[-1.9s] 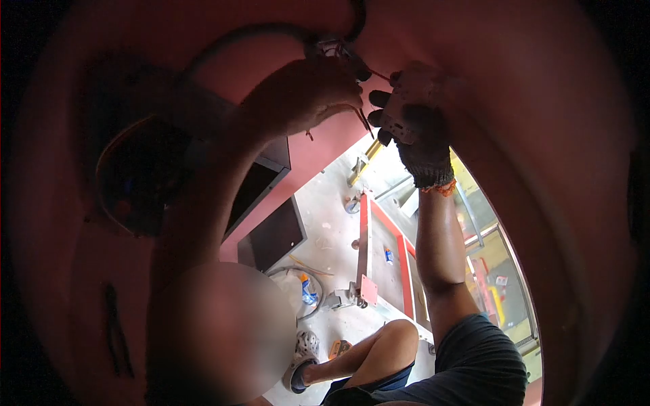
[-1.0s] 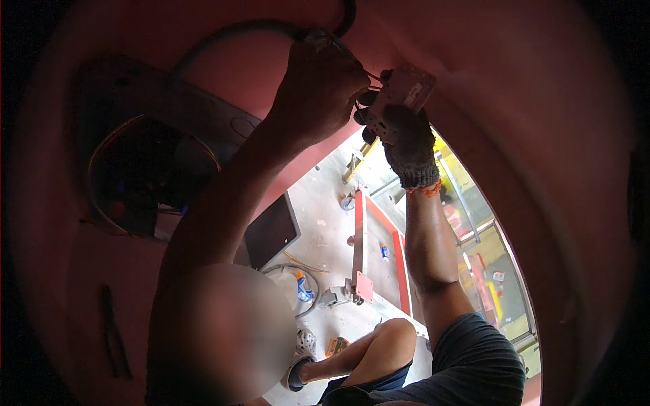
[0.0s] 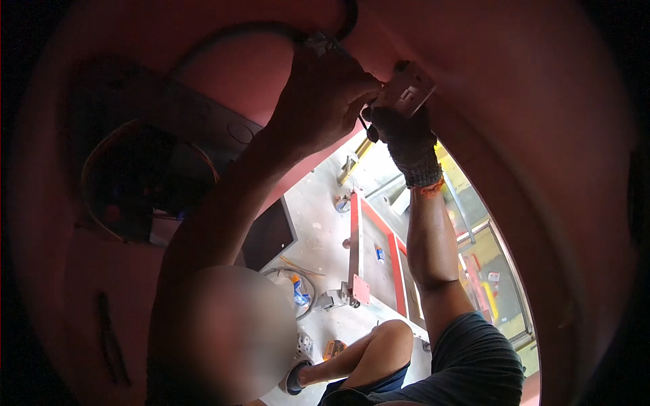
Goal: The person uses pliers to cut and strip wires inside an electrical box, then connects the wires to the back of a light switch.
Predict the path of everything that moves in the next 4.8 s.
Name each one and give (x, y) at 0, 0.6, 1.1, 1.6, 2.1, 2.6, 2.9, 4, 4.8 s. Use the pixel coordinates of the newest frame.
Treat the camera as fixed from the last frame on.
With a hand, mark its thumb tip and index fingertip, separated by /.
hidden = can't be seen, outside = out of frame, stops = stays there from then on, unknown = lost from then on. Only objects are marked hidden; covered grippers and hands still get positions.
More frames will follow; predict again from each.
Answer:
bunch of electrical wires: (367, 104) (369, 102) (364, 83) (363, 92) (362, 100) (361, 107) hidden hidden hidden
left hand: (367, 94)/(372, 93) (367, 96)/(370, 97) (356, 102)/(368, 95) (364, 102)/(370, 100) stops
right hand: (375, 114)/(382, 98) (374, 113)/(397, 78) (368, 113)/(408, 62) (368, 117)/(380, 92) (364, 120)/(370, 101) (373, 117)/(382, 92) (374, 115)/(375, 102) stops

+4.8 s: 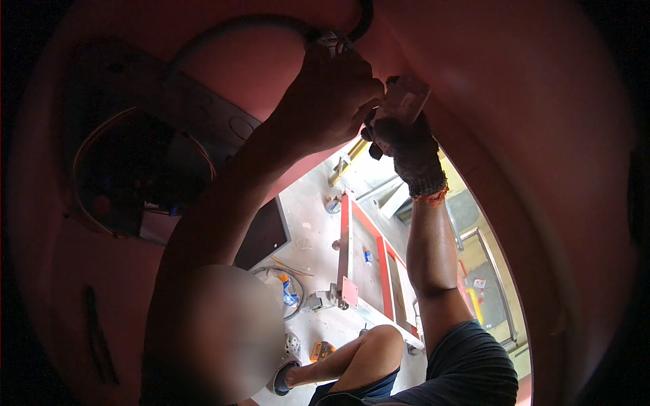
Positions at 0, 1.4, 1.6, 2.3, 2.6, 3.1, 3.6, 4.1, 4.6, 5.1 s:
right hand: (375, 121)/(378, 107) (373, 120)/(380, 105) (372, 118)/(377, 107) (371, 117)/(376, 108) (373, 114)/(378, 107) (370, 122)/(393, 88) (371, 122)/(404, 79) (369, 120)/(386, 93) (371, 111)/(400, 80) (370, 125)/(379, 99)

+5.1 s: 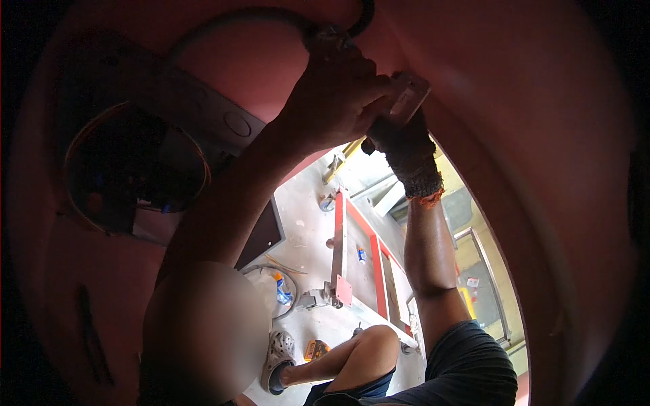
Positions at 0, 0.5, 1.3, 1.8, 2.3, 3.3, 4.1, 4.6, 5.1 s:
white light switch: (404, 99) (392, 111) (369, 132) (376, 132) (379, 135) (378, 136) (354, 138) (355, 138) (356, 129)
orange-handled pliers: hidden (211, 314) (348, 214) (430, 146) (417, 131) (411, 124) (419, 178) (197, 328) (214, 340)
bunch of electrical wires: hidden hidden hidden hidden (385, 84) (381, 92) hidden hidden (351, 100)
left hand: (385, 100)/(385, 99) (326, 239)/(323, 229) (386, 96)/(385, 95) (390, 90)/(390, 91) (395, 95)/(395, 87) (393, 87)/(399, 85) (386, 100)/(374, 93) (381, 106)/(371, 97) (368, 76)/(373, 73)
right hand: (370, 120)/(380, 94) (329, 192)/(341, 179) (314, 261)/(309, 236) (399, 194)/(393, 155) (407, 180)/(399, 140) (395, 160)/(405, 128) (381, 201)/(396, 181) (194, 342)/(193, 322) (370, 134)/(408, 114)

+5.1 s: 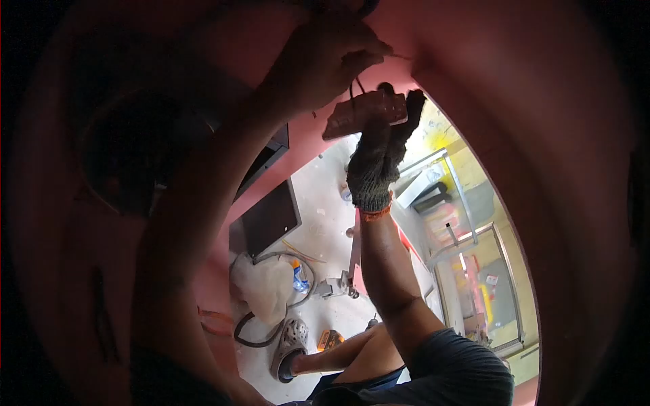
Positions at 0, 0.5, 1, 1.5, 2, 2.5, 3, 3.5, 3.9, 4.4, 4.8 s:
white light switch: (366, 114) (393, 104) (392, 102) (392, 102) (391, 102) (398, 98) (397, 95) (389, 96) (388, 99) (393, 101) (402, 98)
bunch of electrical wires: (357, 83) (392, 79) (385, 85) (385, 85) (384, 85) (374, 92) (370, 97) hidden hidden hidden hidden
left hand: (374, 59)/(379, 55) (377, 82)/(386, 81) (373, 87)/(384, 83) (372, 86)/(385, 82) (373, 86)/(386, 84) (375, 86)/(380, 82) (375, 84)/(380, 81) (376, 79)/(379, 82) (377, 83)/(378, 86) (377, 86)/(386, 85) (384, 80)/(389, 77)
right hand: (379, 118)/(419, 98) (371, 91)/(396, 73) (387, 88)/(401, 74) (413, 83)/(405, 73) (399, 89)/(400, 72) (384, 87)/(405, 63) (386, 84)/(402, 63) (396, 76)/(399, 62) (377, 86)/(395, 62) (383, 94)/(394, 73) (423, 77)/(405, 71)

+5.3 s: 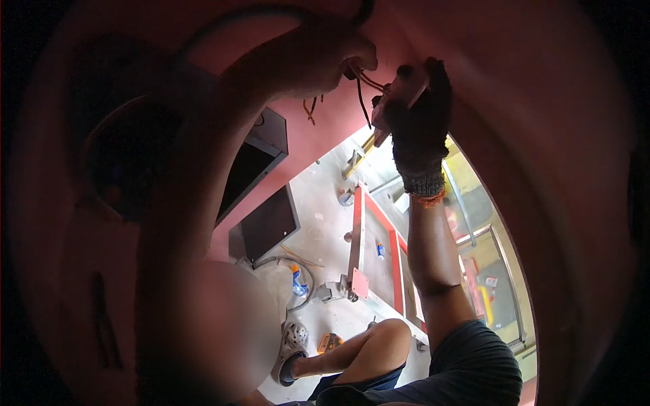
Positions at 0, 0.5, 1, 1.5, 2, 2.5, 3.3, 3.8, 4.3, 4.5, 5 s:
white light switch: (398, 101) (407, 94) (403, 100) (400, 105) (400, 106) (397, 108) (390, 111) (389, 109) (392, 109) (390, 104) (387, 110)
bunch of electrical wires: (364, 83) (368, 77) (372, 70) hidden hidden hidden hidden (376, 73) (374, 75) stops
left hand: (355, 64)/(371, 62) (339, 93)/(347, 86) (358, 115)/(365, 107) (376, 94)/(389, 92) (376, 99)/(389, 93) (372, 94)/(386, 94) (372, 100)/(381, 100) (356, 90)/(367, 81) (361, 88)/(385, 84) (365, 89)/(387, 83) (374, 82)/(367, 82)
right hand: (390, 96)/(411, 70) (400, 91)/(418, 70) (410, 88)/(402, 78) (387, 102)/(392, 88) (376, 109)/(392, 86) (376, 106)/(388, 88) (370, 117)/(377, 106) (381, 111)/(381, 96) (381, 107)/(383, 96) (378, 111)/(385, 91) (381, 114)/(381, 94)

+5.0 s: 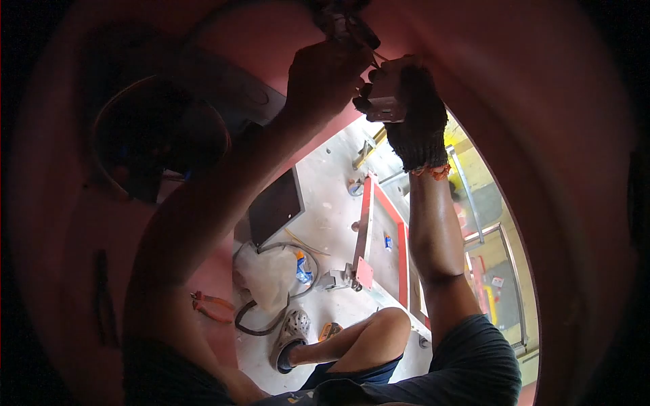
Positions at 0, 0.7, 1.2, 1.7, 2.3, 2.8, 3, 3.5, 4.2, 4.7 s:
white light switch: (390, 89) (397, 79) (393, 89) (384, 91) (356, 98) (356, 98) (356, 98) (383, 90) (388, 89) (389, 90)
bunch of electrical wires: (372, 57) (361, 53) (354, 50) (332, 51) (357, 67) (360, 67) (358, 66) (368, 62) (367, 79) (365, 80)
left hand: (375, 60)/(368, 61) (372, 63)/(371, 55) (327, 54)/(327, 43) (302, 81)/(316, 75) (366, 60)/(373, 54) (361, 64)/(366, 58) (357, 66)/(366, 60) (362, 63)/(377, 55) (366, 74)/(371, 74) (373, 72)/(382, 70)
right hand: (383, 92)/(383, 73) (388, 69)/(403, 54) (410, 71)/(395, 63) (413, 77)/(394, 65) (387, 67)/(390, 59) (386, 74)/(383, 60) (378, 77)/(371, 64) (413, 82)/(394, 63) (412, 79)/(391, 63) (396, 76)/(394, 58)

